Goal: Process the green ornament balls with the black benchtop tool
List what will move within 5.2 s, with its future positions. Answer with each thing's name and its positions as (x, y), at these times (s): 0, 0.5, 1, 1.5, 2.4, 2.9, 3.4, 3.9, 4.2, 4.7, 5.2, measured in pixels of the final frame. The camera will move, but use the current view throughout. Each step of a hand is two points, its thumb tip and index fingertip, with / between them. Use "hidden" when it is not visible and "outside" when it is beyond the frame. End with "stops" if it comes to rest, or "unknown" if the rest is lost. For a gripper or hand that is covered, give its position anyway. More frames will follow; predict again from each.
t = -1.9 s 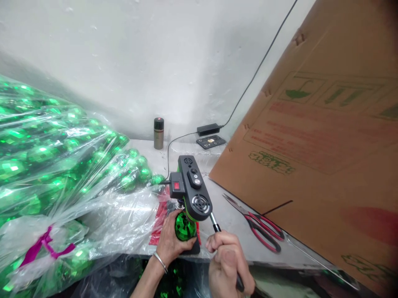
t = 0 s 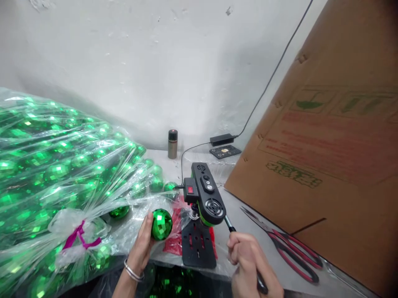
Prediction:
green faceted ornament ball: (161, 224) (185, 233) (195, 238) (184, 230) (198, 237) stops
metal lever with black grip on benchtop tool: (242, 251) (247, 251) (246, 253) (247, 253) (248, 253) (248, 250) (246, 253) (242, 257) stops
left hand: (151, 209)/(158, 213) (191, 240)/(178, 218) (198, 249)/(190, 222) (187, 235)/(178, 216) (205, 249)/(190, 220) (206, 255)/(193, 223) (206, 250)/(192, 222) stops
right hand: (238, 240)/(233, 265) (239, 238)/(232, 259) (240, 240)/(231, 257) (240, 241)/(234, 263) (241, 240)/(235, 261) (241, 238)/(235, 259) (240, 244)/(233, 266) (240, 251)/(228, 269) stops

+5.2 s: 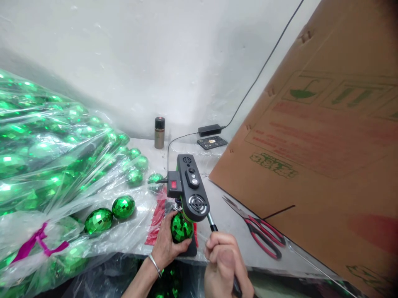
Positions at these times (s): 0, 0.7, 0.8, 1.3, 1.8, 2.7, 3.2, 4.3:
green faceted ornament ball: (182, 228) (182, 228) (182, 228) (183, 228) (183, 226) (176, 272) hidden hidden
green faceted ornament ball: (123, 207) (123, 207) (123, 207) (123, 207) (123, 207) (123, 207) (135, 204) (181, 227)
left hand: (186, 238)/(177, 213) (185, 239)/(177, 213) (185, 239)/(177, 213) (186, 240)/(178, 213) (188, 239)/(178, 212) (178, 286)/(166, 243) (142, 207)/(130, 194) (186, 239)/(177, 211)
right hand: (221, 246)/(206, 264) (221, 248)/(208, 267) (221, 249)/(207, 266) (223, 249)/(207, 268) (220, 250)/(205, 267) (221, 236)/(212, 261) (221, 238)/(212, 264) (223, 234)/(212, 258)

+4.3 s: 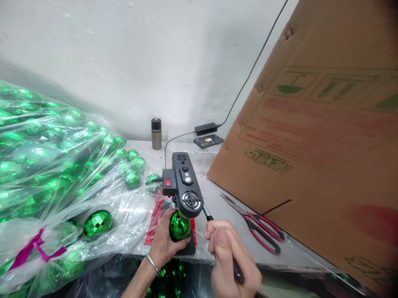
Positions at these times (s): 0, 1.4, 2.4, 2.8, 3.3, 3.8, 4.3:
green faceted ornament ball: (180, 226) (181, 227) (181, 226) (181, 226) (182, 225) (172, 266) hidden
green faceted ornament ball: (98, 223) (98, 223) (98, 223) (98, 223) (98, 223) (98, 223) (114, 215)
metal lever with black grip on benchtop tool: (222, 243) (218, 248) (217, 249) (217, 249) (205, 249) (217, 245) (214, 246)
left hand: (186, 238)/(176, 211) (186, 239)/(177, 211) (186, 238)/(177, 211) (187, 238)/(178, 211) (187, 237)/(178, 210) (179, 283)/(166, 243) (119, 218)/(115, 205)
right hand: (216, 230)/(206, 253) (216, 244)/(203, 261) (217, 243)/(203, 262) (218, 241)/(203, 261) (210, 251)/(196, 260) (214, 231)/(206, 256) (211, 237)/(205, 263)

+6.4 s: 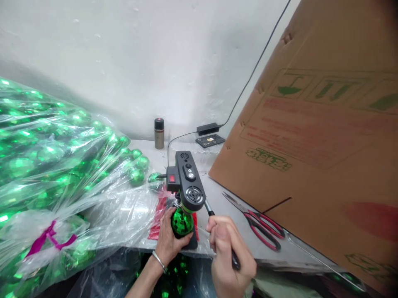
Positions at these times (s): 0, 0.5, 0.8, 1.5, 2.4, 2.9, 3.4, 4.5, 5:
green faceted ornament ball: (155, 180) (155, 180) (155, 180) (155, 180) (155, 180) (155, 180) hidden (179, 220) (178, 218)
right hand: (217, 226)/(207, 243) (216, 235)/(207, 252) (216, 236)/(206, 253) (216, 235)/(204, 250) (219, 229)/(208, 248) (216, 230)/(204, 253) (213, 232)/(203, 251) (217, 221)/(209, 239) (217, 223)/(207, 238)

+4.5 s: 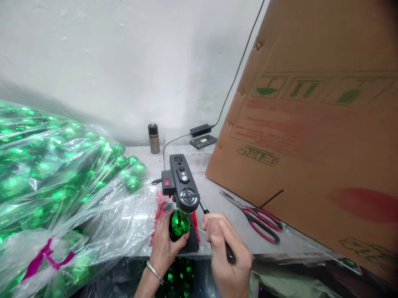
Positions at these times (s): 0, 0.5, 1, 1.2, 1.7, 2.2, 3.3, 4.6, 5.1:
green faceted ornament ball: (179, 224) (178, 222) (171, 216) (178, 221) (183, 225) (182, 223) (181, 224) hidden hidden
left hand: (183, 231)/(173, 211) (181, 230)/(173, 209) (167, 210)/(167, 208) (178, 224)/(172, 209) (187, 230)/(177, 211) stops
right hand: (212, 221)/(205, 239) (212, 222)/(203, 239) (212, 220)/(205, 239) (213, 220)/(205, 240) (212, 223)/(206, 242) (213, 235)/(204, 251) (214, 236)/(204, 252) unknown

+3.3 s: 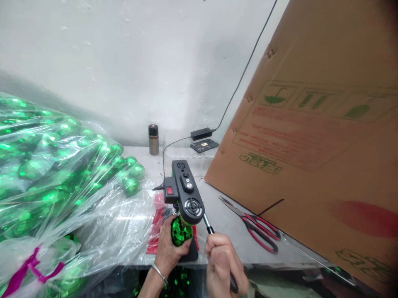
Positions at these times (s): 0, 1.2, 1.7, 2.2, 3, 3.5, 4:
green faceted ornament ball: (131, 186) (131, 186) (128, 182) (141, 225) (181, 236) stops
metal lever with black grip on benchtop tool: (220, 253) hidden hidden (224, 245) (224, 247) (223, 248) (221, 252)

